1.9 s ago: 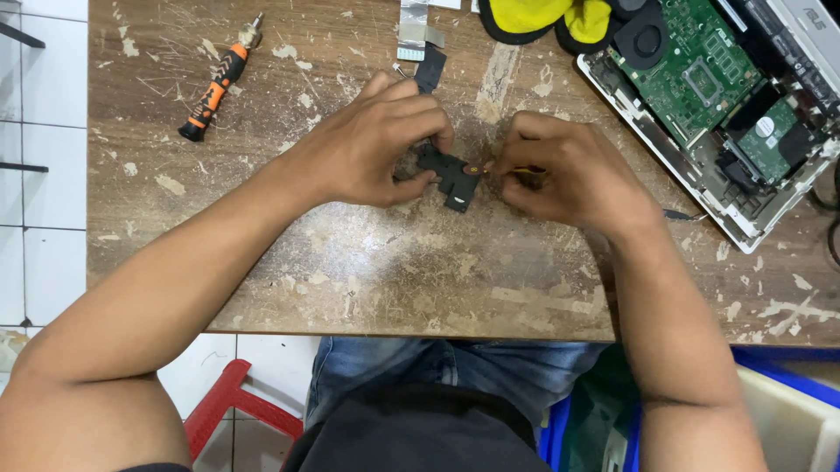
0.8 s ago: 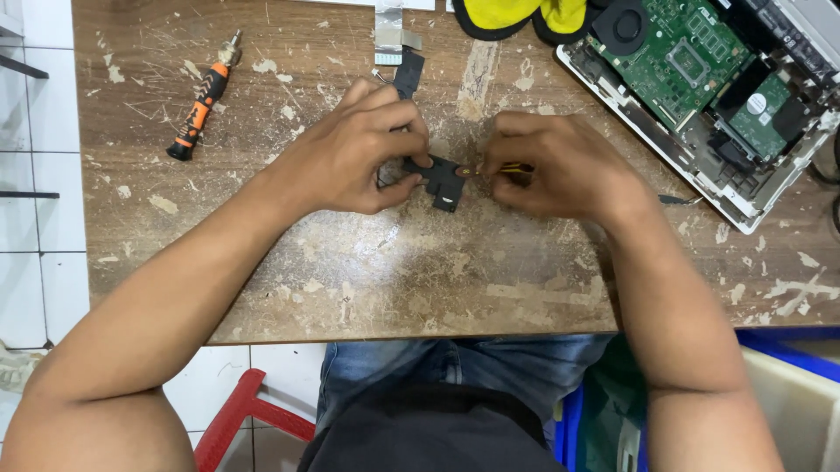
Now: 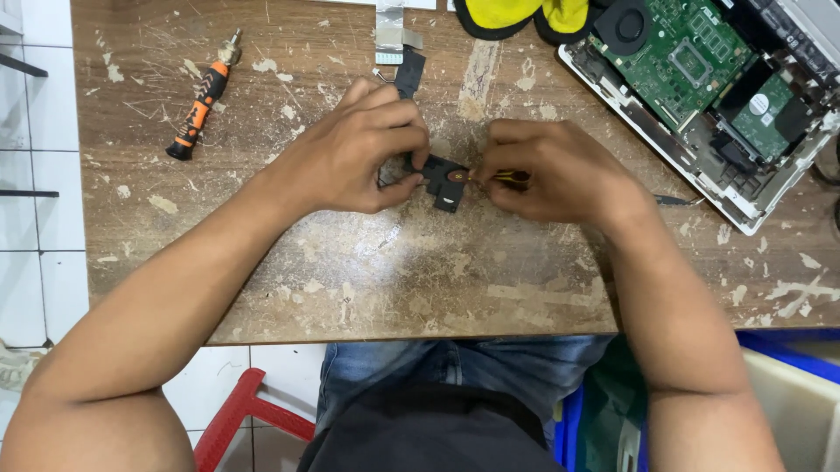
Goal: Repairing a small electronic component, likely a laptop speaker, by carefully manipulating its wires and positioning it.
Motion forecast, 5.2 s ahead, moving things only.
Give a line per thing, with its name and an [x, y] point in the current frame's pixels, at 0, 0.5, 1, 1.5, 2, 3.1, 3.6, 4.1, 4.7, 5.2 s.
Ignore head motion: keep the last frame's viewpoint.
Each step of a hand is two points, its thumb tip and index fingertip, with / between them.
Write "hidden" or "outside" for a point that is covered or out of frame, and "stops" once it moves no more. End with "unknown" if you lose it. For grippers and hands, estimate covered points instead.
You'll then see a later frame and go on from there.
small yellow-handled brush: [509, 176] [499, 176] [500, 175] [528, 166] [525, 170] [498, 158] [490, 139] [523, 128] [504, 144] [478, 140]
left hand: [422, 188]/[415, 168] [422, 188]/[414, 169] [423, 186]/[414, 169] [422, 188]/[414, 169] [428, 182]/[422, 164] [424, 180]/[425, 146] [424, 176]/[436, 127] [420, 180]/[445, 120] [420, 179]/[447, 114] [420, 176]/[444, 111]
right hand: [488, 181]/[482, 188] [474, 180]/[466, 182] [470, 181]/[465, 180] [511, 173]/[508, 179] [509, 177]/[499, 173] [464, 161]/[454, 155] [456, 139]/[439, 140] [490, 133]/[475, 133] [472, 146]/[453, 157] [460, 142]/[425, 141]

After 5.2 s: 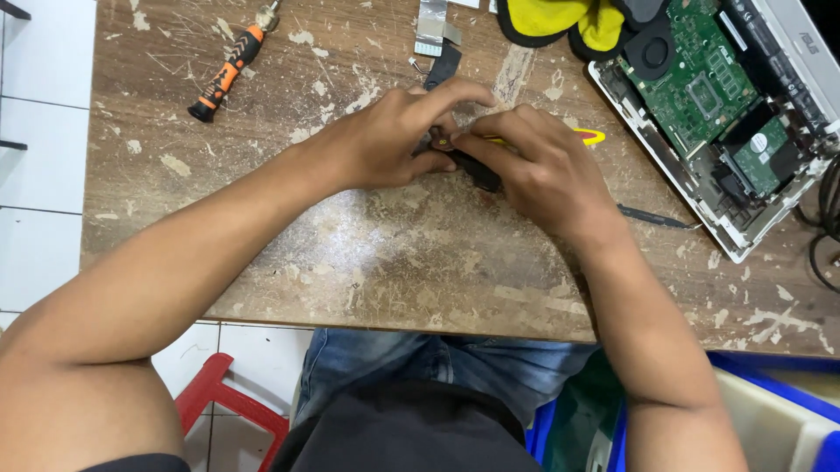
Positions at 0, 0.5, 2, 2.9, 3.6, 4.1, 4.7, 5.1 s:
black stepped laptop speaker: [472, 168] [472, 168] [471, 138] [472, 163] [458, 136] [455, 126] [469, 151] [466, 163]
small yellow-handled brush: [512, 140] [507, 138] [552, 157] [534, 147] [540, 150] [551, 145] [527, 157] [551, 147]
left hand: [447, 170]/[484, 107] [449, 169]/[491, 98] [461, 151]/[471, 141] [471, 166]/[487, 156] [470, 154]/[465, 140] [473, 147]/[458, 137] [475, 170]/[473, 173] [468, 177]/[459, 179]
right hand: [492, 141]/[460, 134] [494, 145]/[455, 133] [516, 172]/[529, 176] [492, 150]/[508, 156] [501, 145]/[513, 157] [514, 140]/[523, 154] [490, 157]/[498, 165] [521, 143]/[521, 159]

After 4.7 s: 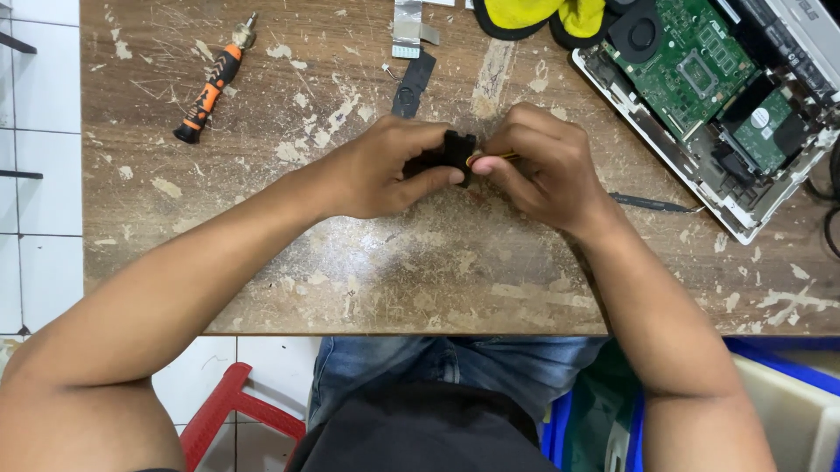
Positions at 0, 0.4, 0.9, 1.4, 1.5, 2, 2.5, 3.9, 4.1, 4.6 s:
black stepped laptop speaker: [450, 153] [450, 166] [449, 172] [455, 169] [455, 161] [461, 183] [454, 176] [458, 180] stops
small yellow-handled brush: [511, 155] [533, 142] [514, 164] [519, 159] [529, 152] [511, 170] [533, 157] [518, 182] [512, 181] [531, 187]
left hand: [458, 172]/[456, 175] [452, 179]/[444, 182] [451, 183]/[450, 181] [453, 178]/[453, 179] [450, 173]/[450, 176] [464, 191]/[463, 184] [459, 186]/[455, 182] [455, 207]/[458, 175] stops
right hand: [472, 158]/[483, 164] [503, 141]/[506, 157] [488, 156]/[498, 183] [492, 153]/[507, 179] [499, 150]/[514, 179] [484, 163]/[497, 182] [497, 171]/[504, 170] [476, 198]/[501, 205] [468, 202]/[480, 201] [486, 220]/[510, 218]

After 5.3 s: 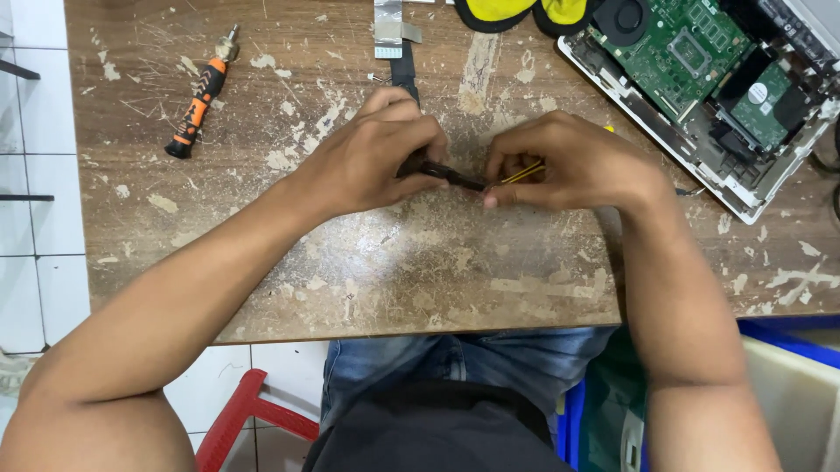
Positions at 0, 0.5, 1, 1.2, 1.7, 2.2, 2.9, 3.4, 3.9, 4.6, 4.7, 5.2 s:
black stepped laptop speaker: [449, 174] [453, 152] [469, 134] [452, 136] [419, 144] [426, 162] [441, 172] [459, 150] [459, 132] [460, 132] [460, 134] [447, 149]
long black laptop speaker: [404, 72] [404, 72] [404, 72] [404, 72] [404, 72] [404, 72] [404, 72] [404, 72] [404, 72] [405, 103] stops
small yellow-handled brush: [532, 169] [521, 163] [529, 155] [524, 159] [522, 160] [505, 147] [517, 135] [529, 197] stops
left hand: [445, 188]/[428, 165] [438, 162]/[416, 150] [439, 153]/[438, 141] [440, 132]/[423, 94] [423, 130]/[444, 96] [445, 160]/[464, 125] [436, 152]/[463, 115] [434, 150]/[448, 105] [432, 146]/[445, 92] [375, 121]/[425, 79] [374, 128]/[423, 81] [380, 149]/[416, 76]
right hand: [490, 211]/[493, 190] [494, 170]/[510, 170] [485, 168]/[512, 157] [473, 171]/[497, 170] [476, 195]/[477, 176] [470, 152]/[479, 155] [480, 129]/[491, 124] [480, 146]/[472, 138] [478, 157]/[468, 132] [473, 157]/[483, 148] [473, 163]/[481, 152] [459, 189]/[470, 170]

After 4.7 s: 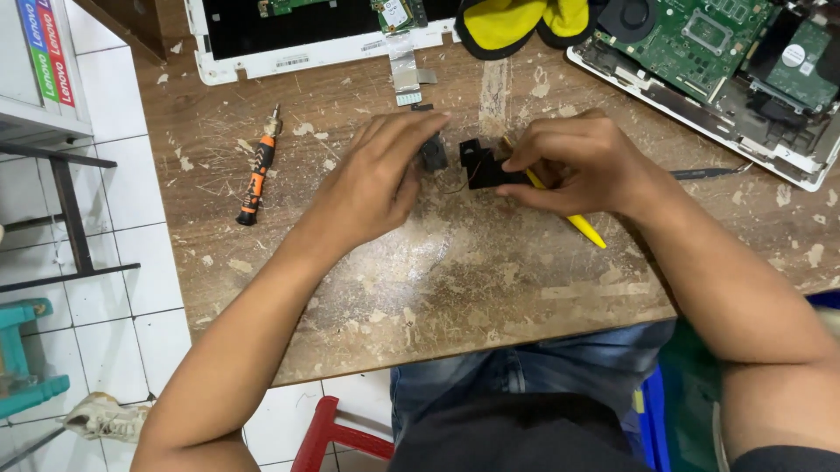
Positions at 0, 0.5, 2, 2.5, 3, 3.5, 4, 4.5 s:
black stepped laptop speaker: [490, 168] [479, 182] [482, 199] stops
long black laptop speaker: [432, 147] [429, 143] [447, 159] [451, 158] [459, 166] [461, 161] [453, 153] [452, 149]
small yellow-handled brush: [562, 207] [562, 207] [562, 207] [533, 165] [530, 153] [524, 159] [535, 152] [534, 150]
left hand: [408, 169]/[447, 121] [417, 186]/[439, 117] [458, 190]/[443, 123] [455, 187]/[447, 120] [469, 199]/[459, 128] [470, 197]/[460, 132] [460, 187]/[443, 116] [461, 186]/[429, 119]
right hand: [505, 183]/[511, 172] [496, 210]/[503, 191] [514, 178]/[503, 129] [504, 169]/[491, 150] [484, 168]/[479, 163] [482, 174]/[473, 169] [491, 169]/[481, 172] [496, 162]/[486, 160]

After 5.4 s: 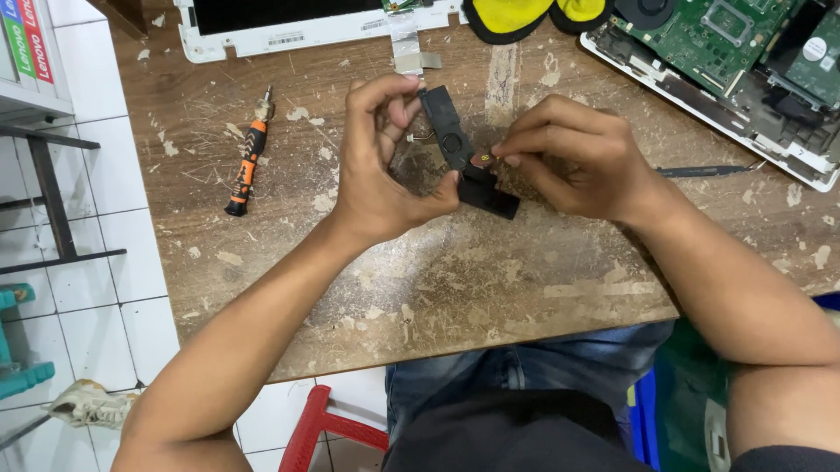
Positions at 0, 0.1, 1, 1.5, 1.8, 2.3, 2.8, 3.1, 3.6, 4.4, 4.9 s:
long black laptop speaker: [448, 128] [447, 129] [447, 128] [441, 122] [443, 122] [458, 133] [470, 143] [473, 147] [476, 152] [476, 154] [463, 145]
small yellow-handled brush: [541, 159] [540, 159] [519, 179] [526, 189] [523, 193] [525, 193] [522, 168] [535, 153] [531, 151] [530, 157] [529, 157]
left hand: [454, 168]/[410, 88] [454, 168]/[412, 92] [453, 163]/[419, 99] [450, 157]/[410, 95] [453, 158]/[415, 99] [476, 172]/[433, 114] [482, 190]/[452, 126] [483, 190]/[452, 125] [480, 194]/[457, 137] [486, 204]/[458, 122] [476, 183]/[464, 104]
right hand: [508, 154]/[503, 152] [508, 150]/[502, 150] [490, 167]/[497, 164] [489, 161]/[497, 160] [486, 166]/[497, 162] [490, 161]/[499, 158] [483, 176]/[486, 164] [494, 155]/[496, 151] [492, 155]/[499, 133] [492, 169]/[504, 140] [496, 168]/[500, 161]

